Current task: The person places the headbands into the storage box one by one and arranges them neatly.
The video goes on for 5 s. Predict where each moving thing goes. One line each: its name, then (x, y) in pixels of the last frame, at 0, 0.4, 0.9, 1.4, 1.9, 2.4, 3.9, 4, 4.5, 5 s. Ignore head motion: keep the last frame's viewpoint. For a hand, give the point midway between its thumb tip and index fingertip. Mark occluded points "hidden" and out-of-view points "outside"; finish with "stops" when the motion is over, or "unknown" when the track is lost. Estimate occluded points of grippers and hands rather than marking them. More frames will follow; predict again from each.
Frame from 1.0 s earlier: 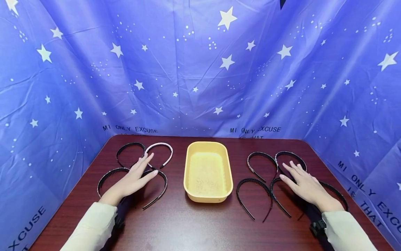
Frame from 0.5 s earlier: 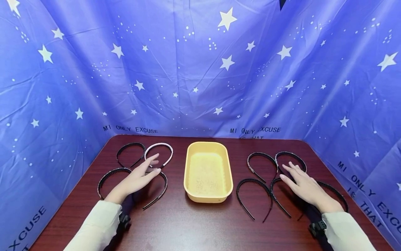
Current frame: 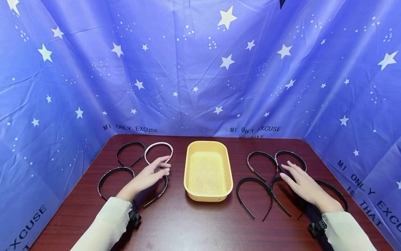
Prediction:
black toothed headband: (254, 197) (254, 197) (254, 197) (254, 197) (254, 197) (253, 197) (255, 190) (255, 189) (256, 183) (252, 177)
left hand: (171, 164) (180, 166) (187, 164) stops
right hand: (285, 171) (282, 174) (278, 176) (274, 181) (266, 183) (264, 184) (267, 175) (268, 174) (268, 167) (264, 163)

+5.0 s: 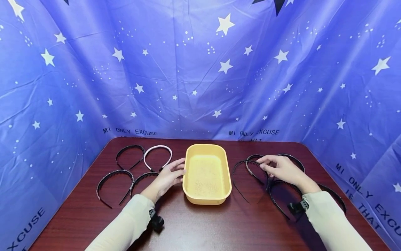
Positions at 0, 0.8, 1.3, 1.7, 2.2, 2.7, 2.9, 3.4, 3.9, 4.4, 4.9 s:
black toothed headband: (251, 179) (232, 175) (223, 173) (217, 170) (210, 166) (205, 165) stops
right hand: (263, 166) (244, 161) (234, 159) (229, 157) (222, 153) (218, 153) stops

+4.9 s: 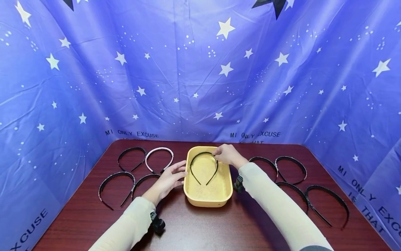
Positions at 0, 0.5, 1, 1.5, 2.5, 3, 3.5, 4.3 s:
right hand: (217, 156) (218, 156) (221, 155) (230, 154) (254, 155) (267, 164) (278, 172) (298, 182)

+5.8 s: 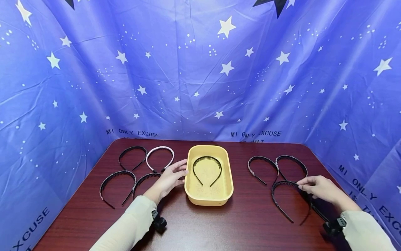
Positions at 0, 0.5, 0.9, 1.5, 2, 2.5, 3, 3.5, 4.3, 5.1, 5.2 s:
black toothed headband: (291, 200) (291, 198) (286, 193) (275, 186) (267, 178) (259, 171) (246, 167) (234, 165) (219, 165) (211, 164) (210, 165)
right hand: (303, 187) (301, 184) (297, 180) (287, 172) (279, 165) (270, 159) (258, 156) (246, 154) (231, 153) (222, 152) (221, 152)

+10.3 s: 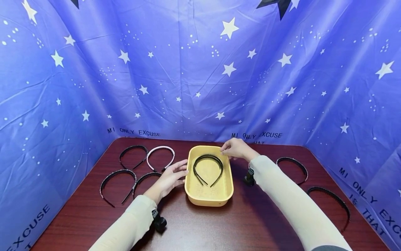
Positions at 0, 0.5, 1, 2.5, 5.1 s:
right hand: (224, 153) (229, 155) (238, 155) (289, 169) unknown

